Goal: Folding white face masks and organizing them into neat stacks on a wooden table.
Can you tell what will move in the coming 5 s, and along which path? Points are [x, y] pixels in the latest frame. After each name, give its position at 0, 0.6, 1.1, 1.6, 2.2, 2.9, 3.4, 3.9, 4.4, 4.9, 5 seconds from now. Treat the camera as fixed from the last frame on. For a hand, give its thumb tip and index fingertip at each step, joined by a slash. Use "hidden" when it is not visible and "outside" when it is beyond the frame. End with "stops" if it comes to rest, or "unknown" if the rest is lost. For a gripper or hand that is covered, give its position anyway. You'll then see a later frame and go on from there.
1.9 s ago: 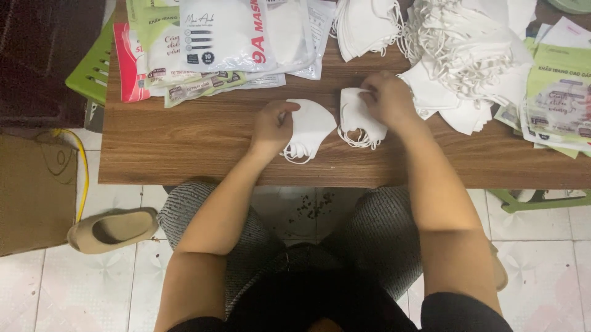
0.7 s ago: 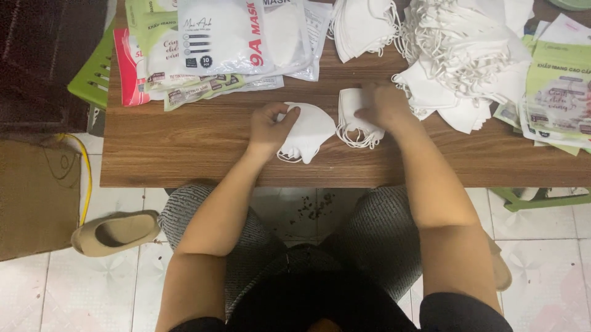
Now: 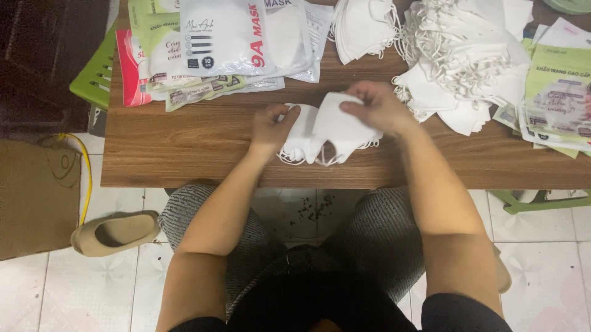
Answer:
stack of white face masks: [300, 135] [309, 142] [315, 130] [314, 132] [314, 135] [315, 136] [302, 137] [314, 135] stops
white face mask: [342, 126] [318, 139] hidden hidden hidden hidden hidden hidden hidden hidden hidden
white face mask: hidden hidden [358, 113] [358, 113] [358, 113] [359, 114] [340, 127] hidden hidden hidden hidden
left hand: [298, 108]/[296, 112] [306, 115]/[306, 116] [304, 108]/[301, 108] [299, 110]/[302, 100] [297, 118]/[307, 113] [300, 125]/[308, 119] [305, 108]/[308, 113] [305, 114]/[305, 116] stops
right hand: [340, 110]/[341, 103] [314, 122]/[314, 119] [360, 112]/[366, 92] [358, 113]/[361, 90] [360, 111]/[361, 90] [358, 112]/[359, 99] [331, 129]/[334, 104] [331, 108]/[335, 97] [355, 111]/[365, 86] [357, 113]/[366, 91] [357, 113]/[365, 95]

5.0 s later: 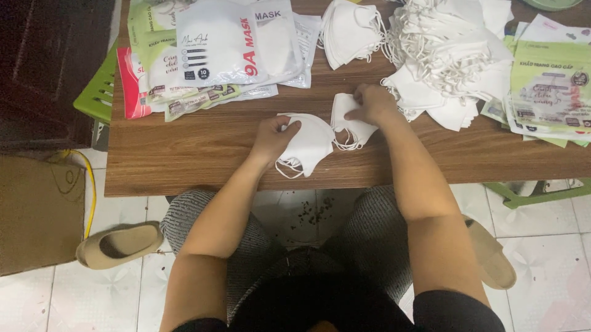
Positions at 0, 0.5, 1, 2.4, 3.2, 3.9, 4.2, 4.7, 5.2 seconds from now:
white face mask: [352, 117] [351, 115] [344, 115] [314, 141] hidden hidden hidden hidden hidden
white face mask: hidden hidden hidden [367, 107] [367, 107] [362, 105] [369, 93] [324, 133] hidden
left hand: [299, 123]/[299, 127] [299, 123]/[299, 126] [294, 117]/[295, 118] [294, 113]/[300, 114] [288, 120]/[291, 108] [292, 120]/[295, 113] [286, 115]/[288, 110] [297, 116]/[296, 115] [293, 115]/[294, 114]
right hand: [349, 118]/[356, 100] [350, 113]/[356, 97] [336, 112]/[340, 99] [305, 125]/[306, 123] [357, 110]/[363, 89] [363, 102]/[367, 91] [365, 84]/[368, 80] [312, 124]/[310, 115] [353, 101]/[364, 85]

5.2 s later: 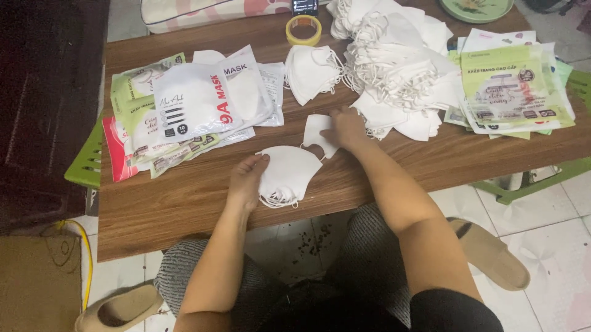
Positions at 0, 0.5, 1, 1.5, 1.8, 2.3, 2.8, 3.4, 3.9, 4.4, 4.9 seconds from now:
stack of white face masks: [286, 173] [284, 174] [279, 177] [286, 177] [261, 158] [261, 157] [268, 161] [276, 167] [271, 165] [278, 177] [278, 169]
small pile of white face masks: hidden hidden hidden hidden [296, 176] [299, 170] [316, 143] [307, 138] stops
white face mask: [319, 134] [321, 137] [304, 148] [289, 171] hidden hidden hidden hidden hidden hidden hidden
white face mask: hidden hidden hidden hidden hidden hidden hidden [322, 138] [317, 146] [286, 171] hidden
left hand: [268, 157]/[269, 155] [268, 157]/[269, 156] [266, 153]/[267, 153] [269, 156]/[269, 155] [232, 145]/[235, 146] [233, 146]/[234, 149] [247, 149]/[246, 148] [260, 159]/[262, 149] [258, 153]/[259, 147] [273, 156]/[275, 156] [266, 154]/[268, 155]
right hand: [323, 133]/[331, 117] [322, 130]/[325, 125] [303, 135]/[305, 129] [280, 161]/[281, 154] [286, 147]/[290, 141] [288, 179]/[289, 170] [323, 137]/[321, 121] [328, 139]/[328, 120] [315, 130]/[314, 123] [285, 152]/[284, 147] [319, 142]/[322, 121]

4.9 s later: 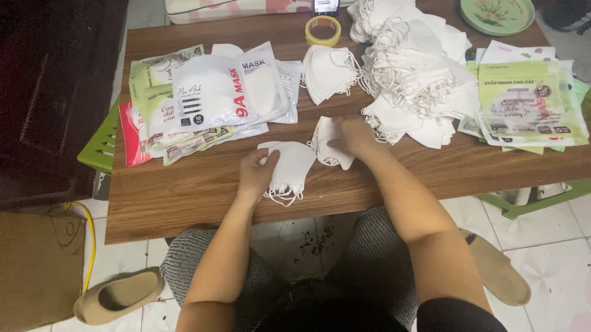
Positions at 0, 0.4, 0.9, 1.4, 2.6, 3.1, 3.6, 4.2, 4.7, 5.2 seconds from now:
stack of white face masks: [289, 169] [289, 169] [289, 169] [289, 169] [288, 177] [297, 178] [293, 173] [287, 159] [288, 161] [287, 166]
white face mask: hidden hidden [334, 143] [334, 144] [312, 177] [304, 177] hidden hidden hidden hidden
left hand: [279, 153]/[280, 154] [278, 153]/[279, 153] [278, 153]/[279, 154] [276, 153]/[277, 154] [281, 156]/[282, 156] [280, 149]/[289, 153] [273, 149]/[277, 149] [256, 141]/[260, 142] [257, 135]/[268, 140] [273, 157]/[264, 137]
right hand: [331, 144]/[336, 124] [330, 145]/[338, 120] [330, 144]/[337, 124] [329, 140]/[335, 123] [308, 167]/[300, 155] [297, 165]/[298, 160] [293, 166]/[293, 151] [312, 155]/[306, 136] [307, 150]/[306, 140] [326, 137]/[331, 119]

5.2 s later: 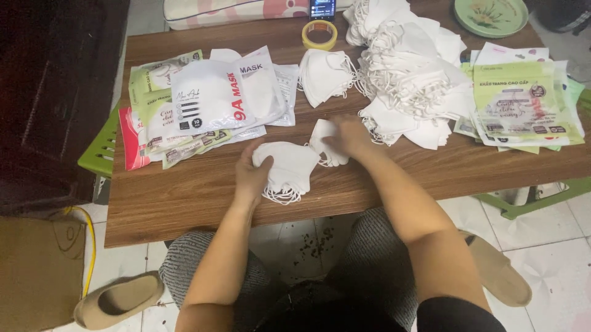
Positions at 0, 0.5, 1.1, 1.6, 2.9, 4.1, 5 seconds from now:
white face mask: hidden [328, 142] [329, 137] [301, 174] hidden hidden hidden
white face mask: hidden hidden hidden hidden [328, 131] [297, 167] hidden
left hand: [273, 160]/[264, 140] [275, 163]/[279, 155] [270, 161]/[277, 154] [287, 155]/[284, 155] [278, 154]/[281, 156] [275, 150]/[278, 153] [269, 150]/[269, 152]
right hand: [325, 139]/[330, 122] [326, 148]/[332, 119] [335, 113]/[333, 107] [294, 153]/[291, 151] [336, 114]/[337, 107] [323, 137]/[325, 130] [330, 144]/[339, 126]

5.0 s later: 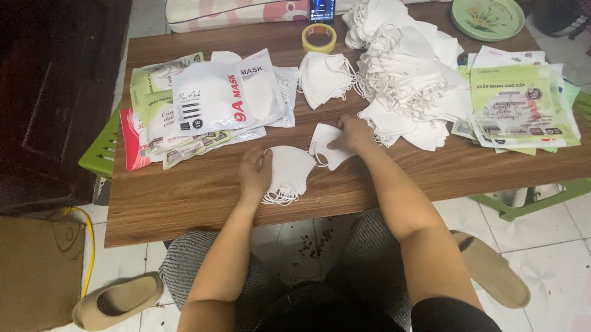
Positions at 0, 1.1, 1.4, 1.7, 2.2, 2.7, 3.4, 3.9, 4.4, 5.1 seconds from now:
stack of white face masks: [289, 172] [282, 173] [295, 171] [292, 171] [241, 148] [268, 157] [279, 163] [277, 165] [286, 177] [287, 170]
small pile of white face masks: hidden hidden hidden hidden [278, 175] [323, 151] stops
white face mask: [331, 146] [306, 160] [298, 167] [294, 168] hidden hidden hidden hidden hidden hidden
white face mask: hidden hidden hidden hidden hidden hidden hidden [326, 149] [298, 174] hidden
left hand: [270, 152]/[270, 154] [268, 149]/[273, 148] [275, 151]/[280, 148] [277, 152]/[280, 150] [211, 144]/[203, 132] [244, 151]/[245, 137] [272, 161]/[268, 145] [270, 154]/[269, 146] [285, 157]/[285, 154] [278, 154]/[281, 154]
right hand: [331, 147]/[339, 129] [302, 149]/[300, 143] [290, 159]/[292, 153] [290, 151]/[290, 149] [271, 204]/[265, 188] [309, 164]/[316, 159] [323, 152]/[324, 126] [324, 136]/[322, 130] [291, 159]/[289, 153] [324, 150]/[329, 129]

